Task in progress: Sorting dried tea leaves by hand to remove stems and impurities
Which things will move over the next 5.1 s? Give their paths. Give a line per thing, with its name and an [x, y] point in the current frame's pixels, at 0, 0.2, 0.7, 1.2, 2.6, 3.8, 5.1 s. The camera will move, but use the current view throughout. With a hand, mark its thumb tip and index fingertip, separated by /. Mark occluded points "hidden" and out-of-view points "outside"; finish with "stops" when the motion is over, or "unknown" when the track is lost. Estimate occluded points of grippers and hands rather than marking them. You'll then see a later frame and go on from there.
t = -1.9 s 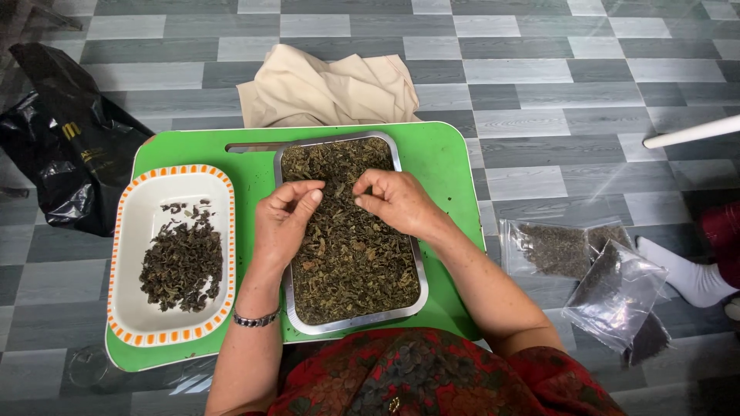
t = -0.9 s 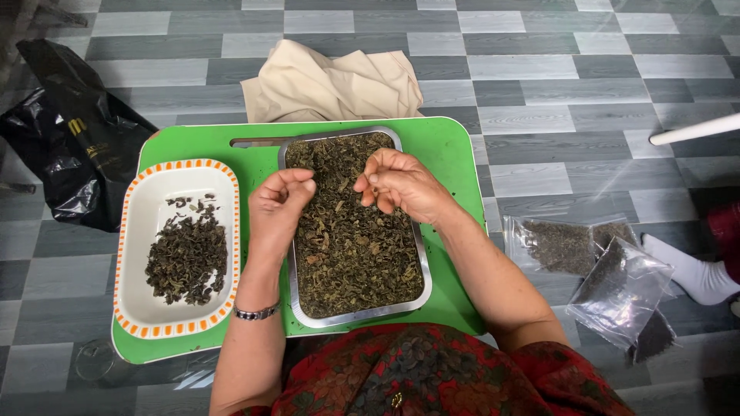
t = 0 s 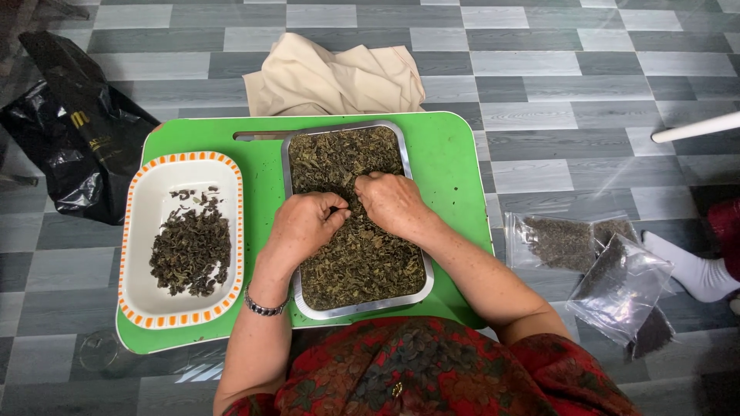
left hand: [341, 213]/[346, 209] [331, 199]/[337, 199] [332, 200]/[336, 196] [329, 197]/[333, 192] [339, 204]/[344, 197] [348, 203]/[354, 192] [331, 185]/[336, 189]
right hand: [364, 194]/[358, 196] [367, 185]/[360, 185] [371, 206]/[365, 200] [370, 186]/[367, 185] [365, 183]/[365, 185] [369, 174]/[366, 179] [372, 193]/[365, 198]

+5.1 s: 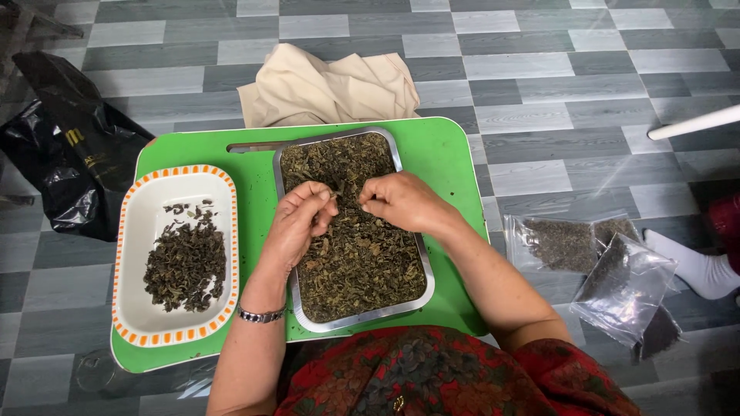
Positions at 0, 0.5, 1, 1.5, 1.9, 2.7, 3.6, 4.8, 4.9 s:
small bunch of dark tea bits: hidden hidden hidden hidden hidden hidden [328, 208] [317, 221] [314, 224]
left hand: [325, 194]/[330, 197] [328, 195]/[331, 196] [330, 198]/[334, 196] [349, 213]/[352, 208] [359, 226]/[359, 218] [338, 202]/[343, 202] [325, 201]/[325, 198] [322, 201]/[324, 163] [326, 201]/[321, 160]
right hand: [367, 200]/[360, 205] [363, 194]/[360, 199] [364, 214]/[358, 213] [362, 194]/[361, 194] [377, 167]/[361, 171] [360, 181]/[360, 188] [356, 196]/[357, 201] [362, 178]/[355, 182] [356, 185]/[352, 189]

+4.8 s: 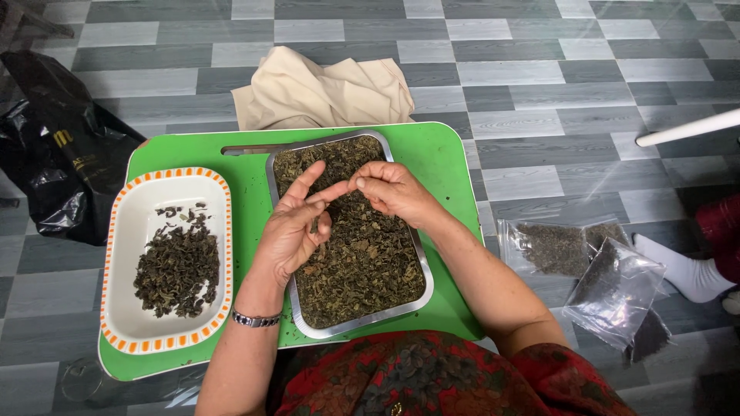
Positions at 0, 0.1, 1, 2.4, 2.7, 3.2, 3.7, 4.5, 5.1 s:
left hand: [321, 205]/[322, 167] [324, 205]/[319, 164] [313, 192]/[319, 171] [347, 222]/[350, 217] [345, 224]/[348, 220] [341, 215]/[345, 215] [361, 239]/[360, 225] [282, 194]/[264, 181] [284, 198]/[268, 188]
right hand: [361, 182]/[354, 186] [354, 189]/[350, 193] [345, 219]/[338, 226] [366, 185]/[363, 187] [370, 188]/[361, 187] [368, 178]/[359, 199] [375, 219]/[389, 235] [400, 227]/[399, 231] [391, 239]/[388, 239]

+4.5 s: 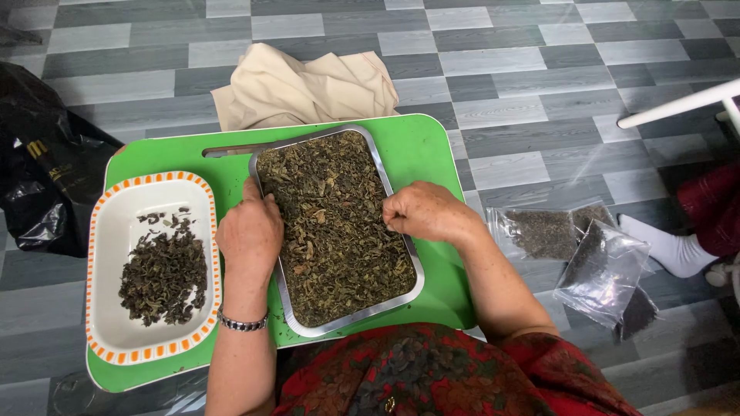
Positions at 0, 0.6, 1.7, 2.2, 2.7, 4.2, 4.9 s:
left hand: [270, 197]/[251, 185] [272, 201]/[255, 191] [363, 253]/[373, 244] [345, 259]/[349, 257] [341, 228]/[344, 225] [294, 196]/[290, 197] [267, 189]/[279, 178]
right hand: [391, 224]/[390, 228] [382, 236]/[379, 237] [390, 192]/[387, 210] [386, 199]/[379, 208] [389, 198]/[382, 205] [317, 247]/[303, 237] [346, 224]/[338, 227]

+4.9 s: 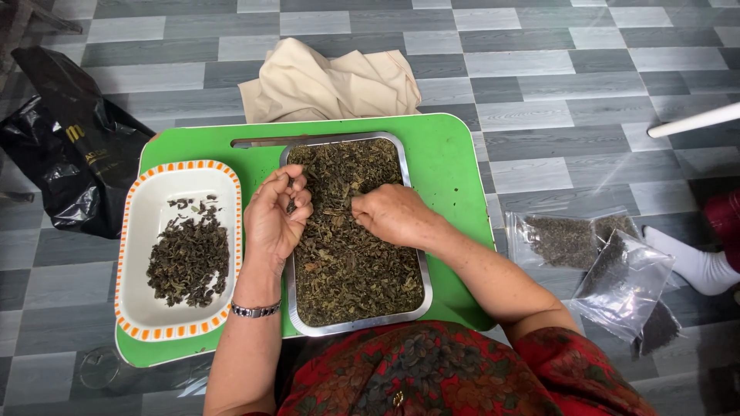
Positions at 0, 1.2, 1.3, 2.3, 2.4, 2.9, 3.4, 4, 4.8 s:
left hand: [286, 178]/[298, 168] [296, 181]/[305, 170] [296, 181]/[305, 170] [318, 188]/[323, 183] [335, 202]/[335, 200] [330, 230]/[332, 225] [329, 229]/[332, 223] [339, 229]/[338, 224] [331, 204]/[332, 208]
right hand: [361, 215]/[353, 218] [335, 223]/[327, 218] [338, 221]/[329, 218] [363, 188]/[359, 195] [361, 189]/[359, 198] [359, 215]/[351, 218] [358, 224]/[353, 230] [366, 202]/[364, 205] [364, 203]/[361, 209]

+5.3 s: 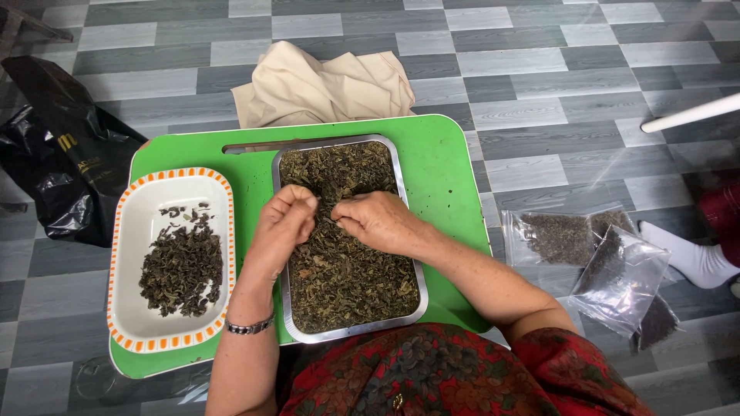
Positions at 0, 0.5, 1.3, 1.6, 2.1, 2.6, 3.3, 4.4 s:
left hand: [310, 202]/[313, 205] [302, 199]/[301, 192] [302, 192]/[314, 188] [304, 194]/[317, 189] [348, 223]/[335, 208] [320, 204]/[310, 197] [299, 207]/[297, 194] [345, 227]/[350, 221]
right hand: [340, 220]/[331, 220] [338, 231]/[329, 225] [341, 227]/[331, 227] [344, 214]/[340, 220] [348, 204]/[341, 207] [354, 193]/[347, 196] [363, 220]/[356, 217] [362, 194]/[356, 198]

